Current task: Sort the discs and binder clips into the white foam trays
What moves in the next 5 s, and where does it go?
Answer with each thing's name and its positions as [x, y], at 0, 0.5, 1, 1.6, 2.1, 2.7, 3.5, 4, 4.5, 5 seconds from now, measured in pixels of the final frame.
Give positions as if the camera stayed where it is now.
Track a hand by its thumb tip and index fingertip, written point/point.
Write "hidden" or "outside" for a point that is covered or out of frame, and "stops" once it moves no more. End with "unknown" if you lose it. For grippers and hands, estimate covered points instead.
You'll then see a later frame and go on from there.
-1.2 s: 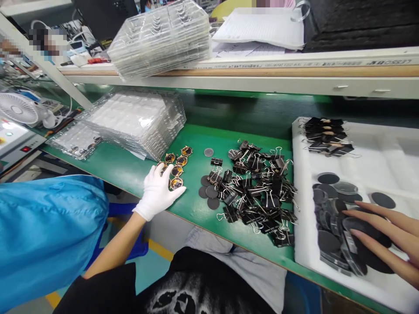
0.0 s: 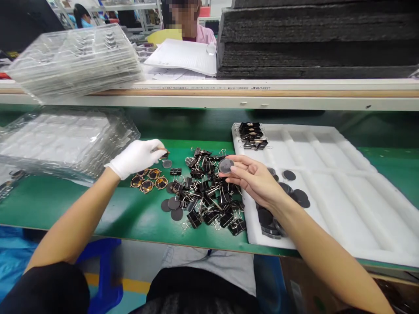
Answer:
black round disc: [226, 166] [230, 162] [225, 168] [231, 165] [229, 176] [235, 169] [249, 162] [242, 171] [229, 183] [227, 183]
gold watch case: [161, 154] [225, 160] [223, 168] [228, 164] [228, 172] [233, 168] [247, 160] [239, 170] [226, 180] [225, 180]
black binder clip: hidden hidden hidden [191, 155] [218, 166] [220, 169] [255, 150] [250, 162] [237, 176] [235, 177]
black binder clip: hidden hidden hidden hidden hidden hidden hidden [199, 170] [218, 172] [219, 174]
left hand: [166, 153]/[164, 155] [223, 161]/[229, 156] [216, 153]/[216, 151] [191, 153]/[183, 162] [216, 172]/[199, 174] [211, 173]/[194, 175] unknown
right hand: [230, 167]/[226, 158] [232, 163]/[232, 157] [225, 170]/[224, 163] [228, 167]/[225, 163] [226, 178]/[227, 171] [234, 170]/[231, 164] [246, 160]/[244, 153] [240, 171]/[238, 166] [226, 186]/[227, 176] [225, 185]/[227, 176]

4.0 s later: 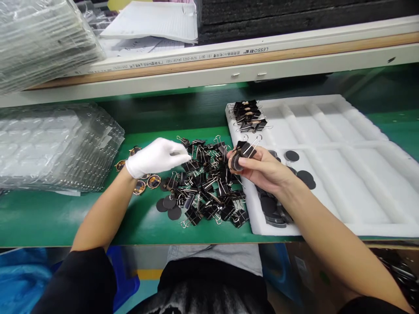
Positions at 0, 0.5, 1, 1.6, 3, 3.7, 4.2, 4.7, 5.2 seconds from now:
black round disc: [238, 161] [224, 176] [223, 177] [225, 177] [221, 177] [256, 132] [264, 129] hidden hidden
gold watch case: [235, 160] [221, 174] [219, 174] [222, 174] [222, 174] [258, 128] [265, 127] [259, 131] [259, 131]
black binder clip: [247, 150] [233, 168] [231, 169] [232, 171] [235, 171] [270, 126] [272, 129] hidden hidden
black binder clip: [191, 165] [212, 165] [213, 167] [213, 172] [208, 171] [243, 133] [252, 130] hidden hidden
black round disc: hidden hidden hidden hidden hidden hidden hidden [260, 153] [237, 153]
left hand: [191, 158]/[181, 166] [214, 164]/[202, 166] [215, 163]/[208, 167] [214, 176]/[195, 179] [217, 153]/[215, 173] [205, 158]/[206, 140] [199, 151]/[202, 142] [140, 158]/[144, 151] [166, 162]/[165, 156]
right hand: [236, 162]/[234, 155] [222, 182]/[222, 168] [220, 180]/[222, 168] [222, 184]/[222, 171] [225, 188]/[229, 163] [253, 136]/[245, 131] [258, 131]/[253, 129] [258, 154]/[252, 152] [240, 155]/[236, 153]

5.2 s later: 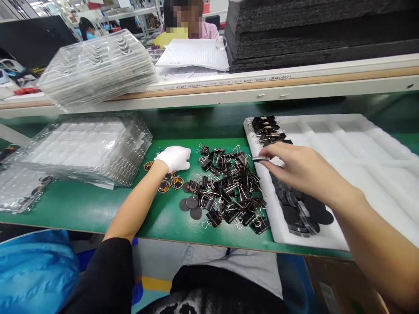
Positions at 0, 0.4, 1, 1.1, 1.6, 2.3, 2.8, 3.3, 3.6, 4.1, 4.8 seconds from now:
black round disc: [261, 159] [243, 162] [241, 169] [240, 168] [241, 167] [240, 167] [242, 157] [241, 151] [241, 152] [245, 155] [247, 160]
gold watch case: hidden hidden [184, 179] [184, 179] [186, 171] [191, 167] [232, 165] [236, 160] [241, 159] [243, 161] [245, 163]
left hand: [189, 164]/[188, 159] [178, 177]/[177, 174] [186, 175]/[183, 174] [187, 174]/[180, 173] [187, 166]/[186, 163] [190, 161]/[188, 162] [231, 156]/[233, 153] [237, 147]/[240, 148] [244, 146]/[244, 148] [243, 153]/[243, 146] [218, 162]/[210, 164]
right hand: [264, 161]/[260, 159] [247, 164]/[244, 162] [242, 171]/[241, 169] [242, 171]/[241, 169] [243, 169]/[242, 168] [243, 169]/[242, 167] [253, 165]/[244, 166] [248, 161]/[241, 162] [249, 163]/[248, 165] [243, 160]/[241, 151] [248, 159]/[246, 155]

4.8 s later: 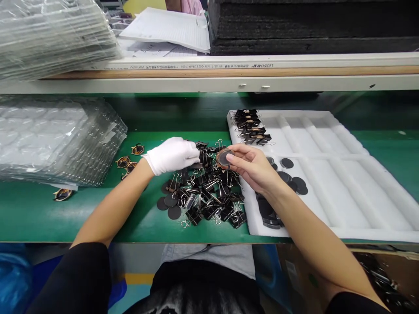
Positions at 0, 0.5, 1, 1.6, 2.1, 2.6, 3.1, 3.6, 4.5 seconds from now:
black round disc: [225, 157] [224, 167] [220, 175] [232, 152] [244, 147] [225, 165] [231, 160] [233, 156] [235, 158]
gold watch case: [223, 160] [222, 169] [219, 173] [233, 155] [244, 145] [223, 163] [229, 159] [232, 159] [236, 155]
black binder clip: [200, 155] [220, 153] [213, 162] [222, 151] [236, 154] [224, 174] [226, 169] [246, 159] [247, 159]
black binder clip: hidden hidden hidden hidden [190, 157] [210, 159] [218, 153] [219, 154] [223, 157]
left hand: [198, 158]/[190, 160] [219, 152]/[204, 160] [215, 164]/[192, 168] [215, 153]/[201, 167] [194, 152]/[181, 155] [213, 146]/[201, 156] [215, 154]/[198, 161] [215, 154]/[195, 162] [218, 158]/[216, 154]
right hand: [226, 156]/[225, 152] [225, 169]/[225, 161] [220, 177]/[220, 169] [232, 149]/[231, 145] [241, 140]/[240, 143] [221, 166]/[218, 162] [227, 159]/[225, 157] [226, 161]/[225, 155] [228, 160]/[233, 157]

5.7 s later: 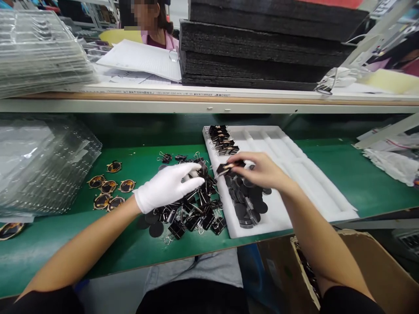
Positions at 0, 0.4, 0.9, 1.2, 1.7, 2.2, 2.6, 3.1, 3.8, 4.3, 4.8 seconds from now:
black round disc: [230, 167] [236, 152] hidden hidden hidden hidden hidden hidden hidden hidden hidden
gold watch case: [230, 166] [235, 151] [229, 154] stops
black binder clip: [222, 169] [227, 154] hidden hidden hidden hidden hidden hidden hidden hidden hidden
black round disc: hidden hidden hidden [253, 169] [253, 169] [253, 169] [253, 168] [249, 162] [188, 173] [202, 163] [198, 175]
gold watch case: hidden hidden hidden hidden hidden [127, 187] [127, 187] [131, 185] [187, 177] [199, 164] [195, 175]
black binder clip: hidden hidden hidden hidden hidden hidden hidden hidden hidden [167, 160] [187, 166]
left hand: [203, 180]/[203, 171] [193, 167]/[193, 162] [187, 166]/[190, 163] [168, 163]/[169, 161] [167, 172]/[167, 169] [131, 170]/[132, 160] [129, 191]/[130, 180] [136, 194]/[133, 184] [191, 176]/[186, 169] [172, 163]/[168, 160] [183, 154]/[176, 160]
right hand: [230, 166]/[225, 163] [232, 154]/[230, 151] [234, 156]/[231, 147] [244, 156]/[240, 151] [231, 153]/[229, 154] [261, 177]/[256, 172] [253, 172]/[254, 166] [248, 165]/[253, 162] [195, 182]/[186, 172] [201, 165]/[201, 160] [197, 179]/[194, 172]

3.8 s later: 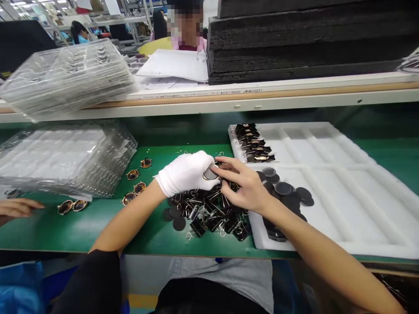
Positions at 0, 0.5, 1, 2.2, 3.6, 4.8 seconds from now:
black round disc: [211, 172] [227, 162] [222, 175] [233, 170] [229, 178] [238, 179]
gold watch case: [210, 175] [224, 163] [219, 175] [231, 170] [228, 174] [237, 175]
black binder clip: hidden [192, 158] [210, 165] [220, 169] [238, 176] [248, 178]
black binder clip: hidden hidden hidden hidden [216, 169] [225, 178]
left hand: [215, 176]/[210, 168] [196, 161]/[192, 158] [207, 152]/[200, 158] [212, 172]/[190, 177] [217, 175]/[202, 173] [222, 185]/[215, 178]
right hand: [219, 181]/[210, 171] [226, 164]/[225, 160] [220, 178]/[218, 172] [230, 174]/[228, 166] [222, 182]/[221, 176] [230, 182]/[232, 183]

